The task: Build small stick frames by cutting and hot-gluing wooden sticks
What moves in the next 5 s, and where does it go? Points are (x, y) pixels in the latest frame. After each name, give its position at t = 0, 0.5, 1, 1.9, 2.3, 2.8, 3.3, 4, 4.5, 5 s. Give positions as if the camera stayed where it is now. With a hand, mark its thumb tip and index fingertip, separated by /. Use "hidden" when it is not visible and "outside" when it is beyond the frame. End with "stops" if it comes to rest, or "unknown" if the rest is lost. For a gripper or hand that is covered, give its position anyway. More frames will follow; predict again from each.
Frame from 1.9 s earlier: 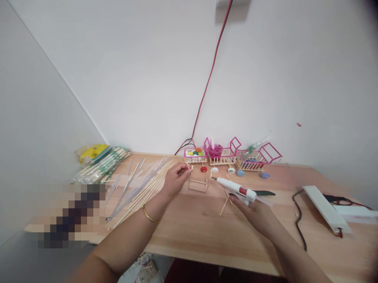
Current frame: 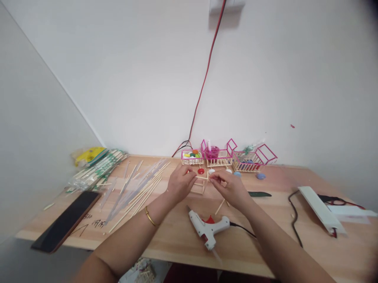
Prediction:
left hand: (196, 177)/(196, 177) (195, 178)/(197, 173) (187, 182)/(186, 180) (188, 183)/(187, 183) (188, 183)/(187, 183) (188, 182)/(187, 179) (190, 183)/(188, 181) (188, 184)/(185, 179) (189, 193)/(191, 178) (192, 194)/(191, 190)
right hand: (213, 180)/(210, 180) (211, 180)/(209, 181) (213, 182)/(211, 180) (211, 183)/(208, 181) (209, 183)/(208, 183) (211, 184)/(210, 180) (212, 183)/(213, 184) (223, 174)/(220, 172) (203, 195)/(206, 182) (203, 190)/(202, 176)

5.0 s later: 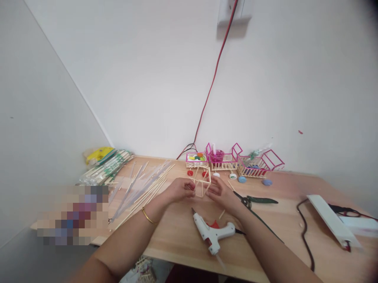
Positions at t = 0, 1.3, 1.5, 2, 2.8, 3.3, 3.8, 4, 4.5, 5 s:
small wooden stick frame: (201, 181) (205, 191) stops
left hand: (196, 196)/(195, 192) (197, 191)/(198, 175) (193, 176)/(196, 175) (196, 175)/(198, 178) (195, 173)/(198, 176) (196, 176)/(198, 178) (195, 173)/(199, 176) (193, 172)/(198, 171) (196, 189)/(198, 174) (197, 189)/(199, 174)
right hand: (207, 193)/(207, 179) (218, 183)/(214, 179) (219, 188)/(215, 178) (214, 195)/(210, 181) (214, 195)/(210, 181) (214, 195)/(210, 182) (214, 195)/(211, 178) stops

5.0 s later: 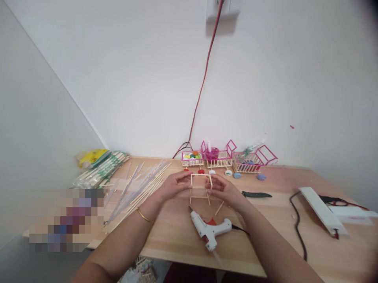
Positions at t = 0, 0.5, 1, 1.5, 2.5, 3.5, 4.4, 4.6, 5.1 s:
small wooden stick frame: (200, 189) (200, 188) (200, 189) (200, 188) (197, 181) (199, 184) (196, 181) stops
short wooden stick: (201, 175) (200, 174) (200, 175) (201, 175) (196, 166) (200, 171) (195, 169) stops
short wooden stick: (219, 208) (219, 208) (219, 208) (219, 208) (219, 208) (219, 208) (219, 210) (217, 207) (201, 183)
left hand: (192, 187)/(194, 173) (192, 186)/(194, 172) (192, 187)/(194, 172) (192, 187)/(194, 173) (189, 177)/(187, 165) (190, 187)/(191, 166) (170, 164)/(173, 171) (175, 166)/(176, 167) (183, 174)/(183, 174)
right hand: (209, 192)/(207, 177) (209, 192)/(208, 175) (210, 188)/(210, 174) (210, 188)/(209, 174) (208, 192)/(207, 177) (206, 193)/(205, 193) (224, 203)/(222, 203) (225, 206)/(224, 207) (210, 182)/(210, 183)

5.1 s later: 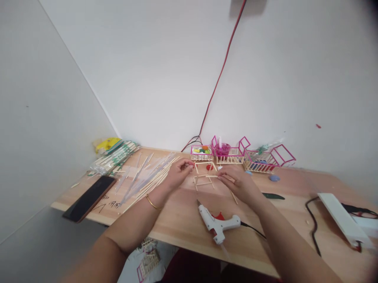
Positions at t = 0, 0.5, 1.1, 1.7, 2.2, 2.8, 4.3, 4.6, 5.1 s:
short wooden stick: (211, 176) (203, 173) (203, 172) (205, 171) (205, 174) (197, 176) (203, 169) stops
left hand: (193, 167)/(193, 166) (197, 169)/(192, 170) (199, 171)/(194, 172) (199, 171)/(193, 172) (199, 171)/(193, 171) (199, 171)/(193, 172) (195, 167)/(193, 167) (197, 171)/(195, 170) (199, 172)/(196, 171)
right hand: (220, 176)/(219, 178) (211, 171)/(211, 173) (211, 171)/(211, 173) (211, 171)/(210, 171) (217, 172)/(215, 172) (199, 183)/(196, 178) (214, 170)/(209, 168) (208, 172)/(205, 171) (207, 173)/(205, 172)

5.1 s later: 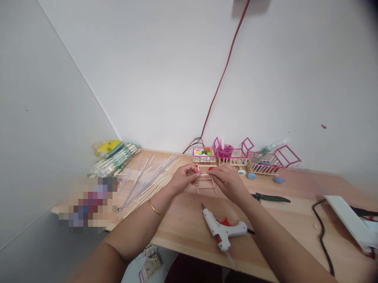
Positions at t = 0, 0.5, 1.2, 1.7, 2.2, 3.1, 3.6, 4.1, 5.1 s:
right hand: (211, 176)/(208, 175) (212, 176)/(208, 174) (222, 176)/(220, 175) stops

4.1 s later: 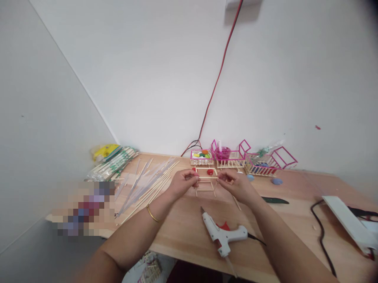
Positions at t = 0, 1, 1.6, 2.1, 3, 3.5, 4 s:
white hot glue gun: (223, 235) (223, 235) (223, 235) (223, 235) (220, 234) (238, 195) (226, 187)
short wooden stick: (208, 178) (208, 178) (207, 178) (207, 178) (207, 176) (200, 169) (198, 170)
left hand: (201, 177)/(199, 177) (201, 178)/(199, 177) (199, 179)/(199, 179) (198, 180)/(201, 179) (199, 176)/(197, 177) (193, 170)/(190, 172) (192, 170)/(190, 172)
right hand: (219, 179)/(218, 179) (218, 178)/(219, 180) (218, 181)/(218, 178) (218, 181)/(219, 179) (240, 242)/(227, 234) (231, 203)/(229, 201) (222, 193)/(222, 197)

